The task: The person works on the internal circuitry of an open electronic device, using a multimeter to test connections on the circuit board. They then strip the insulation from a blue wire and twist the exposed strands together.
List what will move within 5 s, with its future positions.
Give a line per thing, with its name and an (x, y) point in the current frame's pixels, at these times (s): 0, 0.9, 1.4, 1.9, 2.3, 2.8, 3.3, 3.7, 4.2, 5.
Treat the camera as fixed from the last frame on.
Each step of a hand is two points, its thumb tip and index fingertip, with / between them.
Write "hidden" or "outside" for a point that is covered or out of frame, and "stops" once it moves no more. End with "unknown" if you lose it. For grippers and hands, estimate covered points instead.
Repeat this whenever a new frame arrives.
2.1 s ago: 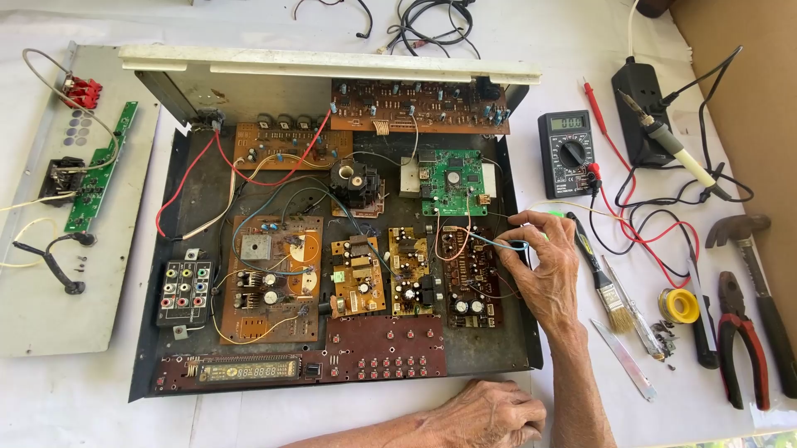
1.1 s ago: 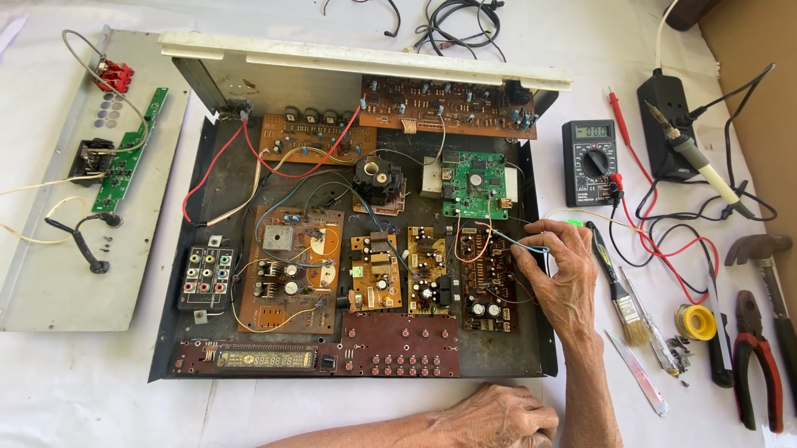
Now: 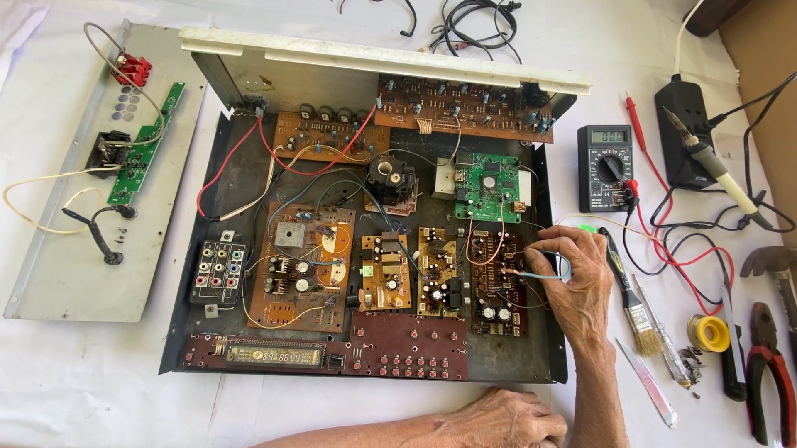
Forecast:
short blue wire: (552, 276) (578, 289) (579, 290) (578, 293) (578, 292) (577, 292) (577, 293) (577, 293) (577, 292) (571, 296)

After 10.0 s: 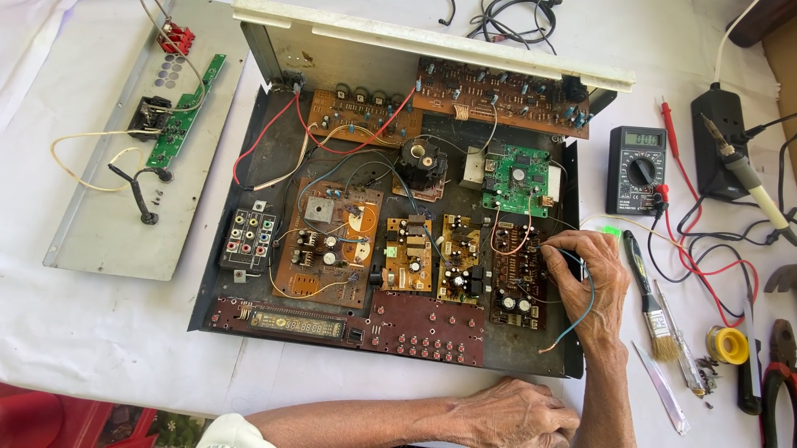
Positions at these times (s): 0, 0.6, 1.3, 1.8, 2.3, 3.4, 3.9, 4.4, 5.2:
short blue wire: (592, 291) (585, 292) (583, 292) (591, 292) (588, 289) (545, 430) (490, 428) stops
left hand: (566, 439)/(556, 437) (565, 439)/(559, 432) (567, 441)/(557, 433) (567, 442)/(561, 433) (563, 440)/(559, 434) (429, 389)/(430, 391) (424, 394)/(415, 382) (421, 391)/(418, 395) (424, 397)/(415, 397)
right hand: (545, 247)/(546, 249) (540, 250)/(542, 250) (540, 251)/(543, 250) (545, 249)/(546, 251) (545, 250)/(547, 253) (492, 370)/(490, 367) (448, 389)/(446, 389) (438, 387)/(436, 389) (438, 386)/(438, 386)

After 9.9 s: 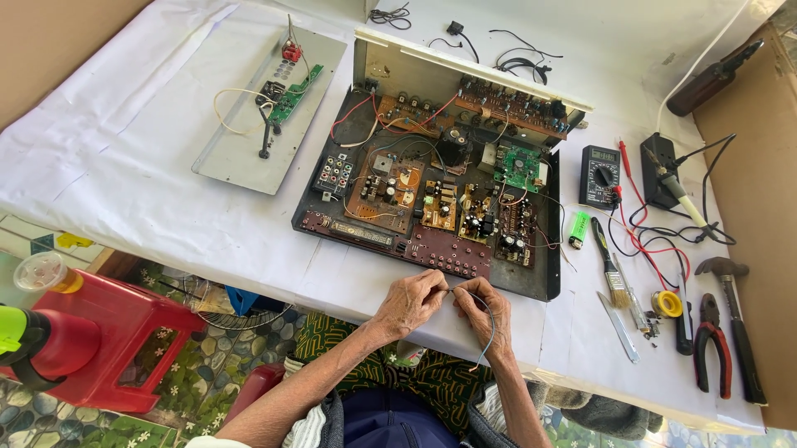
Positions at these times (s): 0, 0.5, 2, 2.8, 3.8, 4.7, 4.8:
short blue wire: (492, 320) (492, 317) (492, 317) (490, 321) (600, 292) (480, 333) (481, 334)
right hand: (458, 289)/(457, 294) (458, 288)/(457, 293) (460, 287)/(459, 292) (460, 290)/(459, 293) (585, 269)/(586, 264) (455, 302)/(454, 302) (457, 301)/(455, 302)

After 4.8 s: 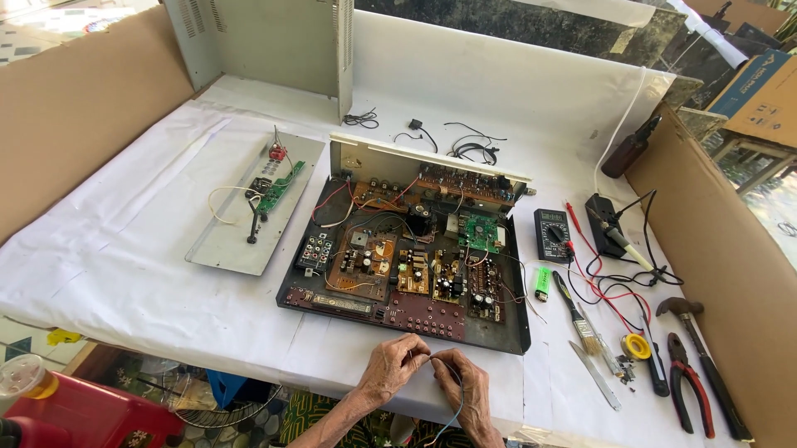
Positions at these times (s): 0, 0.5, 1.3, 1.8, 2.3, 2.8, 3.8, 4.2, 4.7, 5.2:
short blue wire: (461, 392) (464, 389) (463, 387) (465, 384) stops

